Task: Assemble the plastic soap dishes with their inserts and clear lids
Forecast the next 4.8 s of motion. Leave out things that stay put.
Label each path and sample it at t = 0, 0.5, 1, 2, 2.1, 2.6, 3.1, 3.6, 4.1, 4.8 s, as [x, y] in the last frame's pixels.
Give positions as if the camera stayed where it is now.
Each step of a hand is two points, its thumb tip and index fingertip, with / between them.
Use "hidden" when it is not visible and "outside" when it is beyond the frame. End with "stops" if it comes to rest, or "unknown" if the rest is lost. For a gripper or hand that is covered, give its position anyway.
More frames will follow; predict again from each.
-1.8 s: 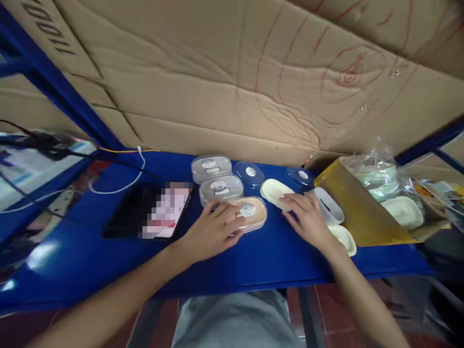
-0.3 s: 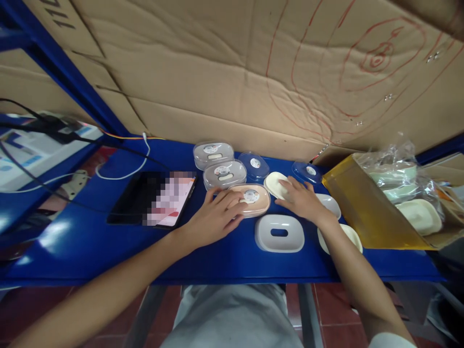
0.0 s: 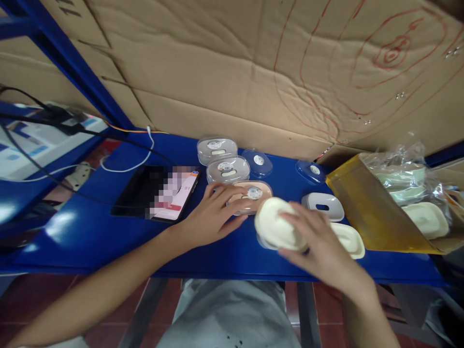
grey slotted soap dish: [267, 243] [276, 231] [263, 242] [260, 243] [259, 241] [260, 244] [258, 244] [258, 245] [258, 245] [281, 183]
cream soap dish insert: [279, 223] [231, 245] [239, 250] [259, 242] [258, 239] hidden hidden hidden hidden hidden
clear lid with sticker: [257, 162] [257, 162] [257, 162] [259, 163] [270, 165] [262, 241] [259, 242] [259, 243] [259, 242] [282, 181]
clear lid with sticker: [253, 193] [251, 194] [251, 194] [251, 194] [251, 194] [251, 194] [251, 194] [251, 194] [251, 194] [247, 186]
left hand: [243, 215]/[252, 206] [217, 261]/[225, 238] [250, 263]/[248, 219] [241, 261]/[248, 229] [242, 260]/[247, 228] [241, 261]/[241, 221] [243, 262]/[248, 227] [243, 265]/[249, 228] [242, 263]/[250, 228] [238, 233]/[246, 215]
right hand: [281, 242]/[278, 213] [275, 254]/[268, 220] [266, 266]/[260, 236] [255, 174]/[258, 160] [269, 174]/[271, 161] [277, 265]/[265, 239] [272, 265]/[257, 241] [272, 265]/[257, 242] [264, 267]/[255, 241] [282, 196]/[281, 177]

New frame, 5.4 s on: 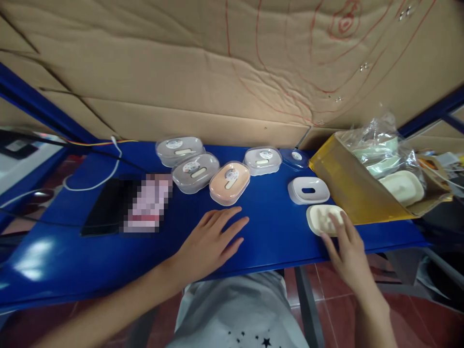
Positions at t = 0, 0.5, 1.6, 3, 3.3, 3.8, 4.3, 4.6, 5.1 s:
grey slotted soap dish: [309, 190] [306, 188] [255, 213] [259, 211] [258, 210] [257, 211] [257, 213] [255, 215] [272, 188]
cream soap dish insert: [327, 220] [267, 222] [256, 222] [260, 212] [259, 211] [258, 211] hidden hidden hidden
clear lid with sticker: [294, 158] [294, 158] [294, 158] [294, 158] [295, 178] [281, 205] [259, 210] [257, 212] [274, 186]
left hand: [239, 235]/[247, 221] [245, 240]/[250, 221] [249, 231]/[246, 206] [247, 231]/[250, 215] [245, 229]/[249, 213] [244, 228]/[249, 198] [247, 230]/[251, 196] [246, 230]/[252, 199] [235, 206]/[237, 187]
right hand: [324, 234]/[332, 211] [300, 201]/[300, 176] [259, 230]/[245, 209] [269, 204]/[258, 195] [284, 184]/[291, 167] [285, 227]/[276, 197] [268, 228]/[252, 209] [265, 229]/[251, 212] [282, 201]/[273, 185]

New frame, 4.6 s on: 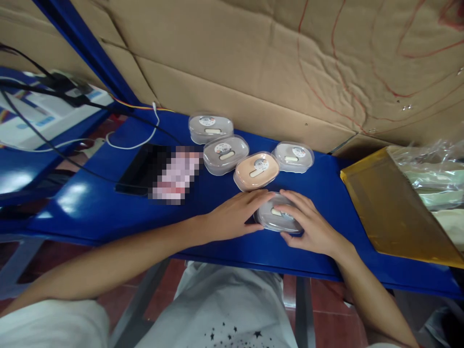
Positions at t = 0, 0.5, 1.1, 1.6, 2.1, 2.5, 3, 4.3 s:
peach slotted soap dish: [257, 171] [257, 172] [272, 201] [269, 206] [270, 204] [281, 192] [295, 178] [276, 186]
grey slotted soap dish: [279, 215] [301, 191] [321, 178] [321, 178] [321, 178] [321, 178] [321, 178] [313, 197]
clear lid with sticker: [281, 212] [303, 189] [323, 175] [323, 175] [323, 175] [323, 175] [323, 175] [311, 192]
clear lid with sticker: [259, 167] [260, 168] [276, 197] [280, 186] [281, 170] stops
left hand: [262, 226]/[277, 196] [257, 199]/[265, 180] [260, 218]/[273, 194] [263, 220]/[270, 181] [263, 215]/[264, 207] [262, 215]/[274, 202] [255, 211]/[267, 215] [257, 203]/[263, 198]
right hand: [283, 230]/[273, 210] [304, 206]/[300, 188] [290, 212]/[289, 187] [281, 201]/[277, 183] [270, 225]/[265, 206] [283, 200]/[281, 197] [294, 189]/[289, 182] [303, 197]/[306, 189]

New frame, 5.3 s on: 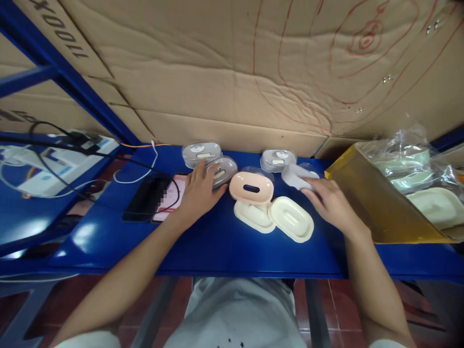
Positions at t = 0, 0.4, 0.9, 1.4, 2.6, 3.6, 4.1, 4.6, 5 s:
grey slotted soap dish: [278, 161] [278, 161] [280, 169] [277, 173] [303, 162] [306, 166] stops
grey slotted soap dish: [299, 178] [304, 176] [328, 210] stops
grey slotted soap dish: [221, 172] [225, 176] [219, 182] [226, 171] [264, 166] [290, 197] stops
grey slotted soap dish: [202, 155] [202, 155] [202, 155] [202, 155] [202, 155] [228, 150] [262, 167] [275, 165] [259, 165]
cream soap dish insert: hidden hidden hidden hidden hidden hidden [261, 168] [267, 169] [272, 170]
clear lid with sticker: [280, 158] [280, 158] [282, 165] [304, 162] hidden hidden hidden hidden hidden
clear lid with sticker: [309, 171] [312, 174] [316, 177] [320, 179] stops
clear lid with sticker: [220, 168] [224, 157] [241, 164] [248, 157] stops
clear lid with sticker: [200, 151] [200, 151] [200, 151] [200, 151] [200, 151] [227, 146] [250, 158] [244, 169] [207, 168]
left hand: [224, 184]/[219, 165] [220, 172]/[217, 157] [239, 162]/[239, 151] [222, 182]/[222, 174] [252, 168]/[256, 162] [227, 154]/[221, 142] [247, 171]/[248, 154] [254, 183]/[257, 167] [260, 182]/[258, 174]
right hand: [303, 191]/[298, 182] [294, 176]/[291, 161] [284, 168]/[282, 156] [272, 176]/[272, 170] [296, 168]/[291, 162] [268, 169]/[263, 151] [268, 183]/[265, 142] [276, 178]/[273, 142] [259, 183]/[255, 146]

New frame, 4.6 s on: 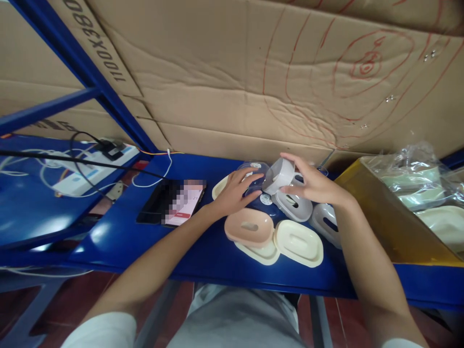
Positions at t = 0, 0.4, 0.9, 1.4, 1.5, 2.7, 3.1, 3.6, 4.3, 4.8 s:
peach slotted soap dish: [249, 227] [249, 227] [249, 227] [249, 227] [249, 227] [225, 235] [220, 237] [247, 235] [248, 216] [247, 217]
grey slotted soap dish: [279, 176] [265, 176] [264, 170] [259, 182] stops
cream soap dish insert: [299, 243] [299, 243] [299, 243] [299, 243] [299, 243] [305, 230] stops
cream soap dish insert: [258, 250] [258, 250] [258, 250] [258, 250] [258, 250] [258, 250] [262, 238] [258, 255] [255, 246] [255, 247]
cream soap dish insert: [271, 180] [276, 181] [278, 180] [280, 187] stops
clear lid with sticker: [250, 179] [217, 178] stops
left hand: [259, 192]/[263, 176] [265, 191]/[263, 184] [252, 178]/[256, 176] [240, 172]/[246, 168] [241, 172]/[248, 168] [204, 253]/[212, 239] [200, 257]/[206, 242] [229, 253]/[235, 243] [233, 232]/[239, 222] [234, 232]/[239, 223]
right hand: [280, 188]/[278, 154] [263, 193]/[261, 158] [288, 173]/[283, 151] [292, 174]/[283, 166] [292, 178]/[283, 171] [308, 253]/[307, 235] [260, 270]/[252, 251] [279, 266]/[272, 251] [270, 261]/[268, 242] [270, 260]/[267, 243]

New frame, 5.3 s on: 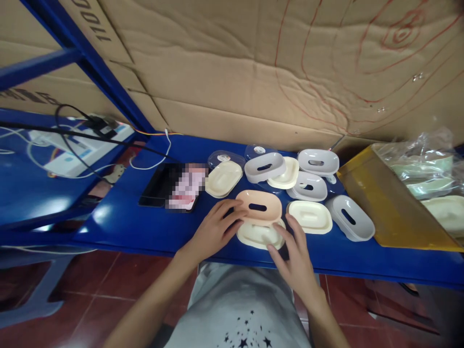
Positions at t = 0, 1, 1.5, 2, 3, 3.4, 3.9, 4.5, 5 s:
peach slotted soap dish: [258, 207] [262, 224] stops
cream soap dish insert: [260, 233] [261, 240] [260, 224] [260, 223] [264, 222] [264, 222] hidden hidden hidden
clear lid with sticker: [225, 159] [225, 159] [225, 159] [225, 159] [227, 156] [262, 219] [259, 224] stops
left hand: [239, 221]/[248, 213] [249, 243]/[249, 234] [247, 237]/[247, 234] [245, 235]/[248, 221] [229, 172]/[230, 145] [261, 249]/[259, 207] [259, 253]/[261, 209] [246, 242]/[251, 205] [250, 240]/[260, 222]
right hand: [271, 245]/[273, 225] [267, 250]/[267, 235] [269, 247]/[263, 231] [301, 213]/[303, 194] [294, 229]/[290, 216] [274, 250]/[280, 222] [274, 249]/[276, 224] stops

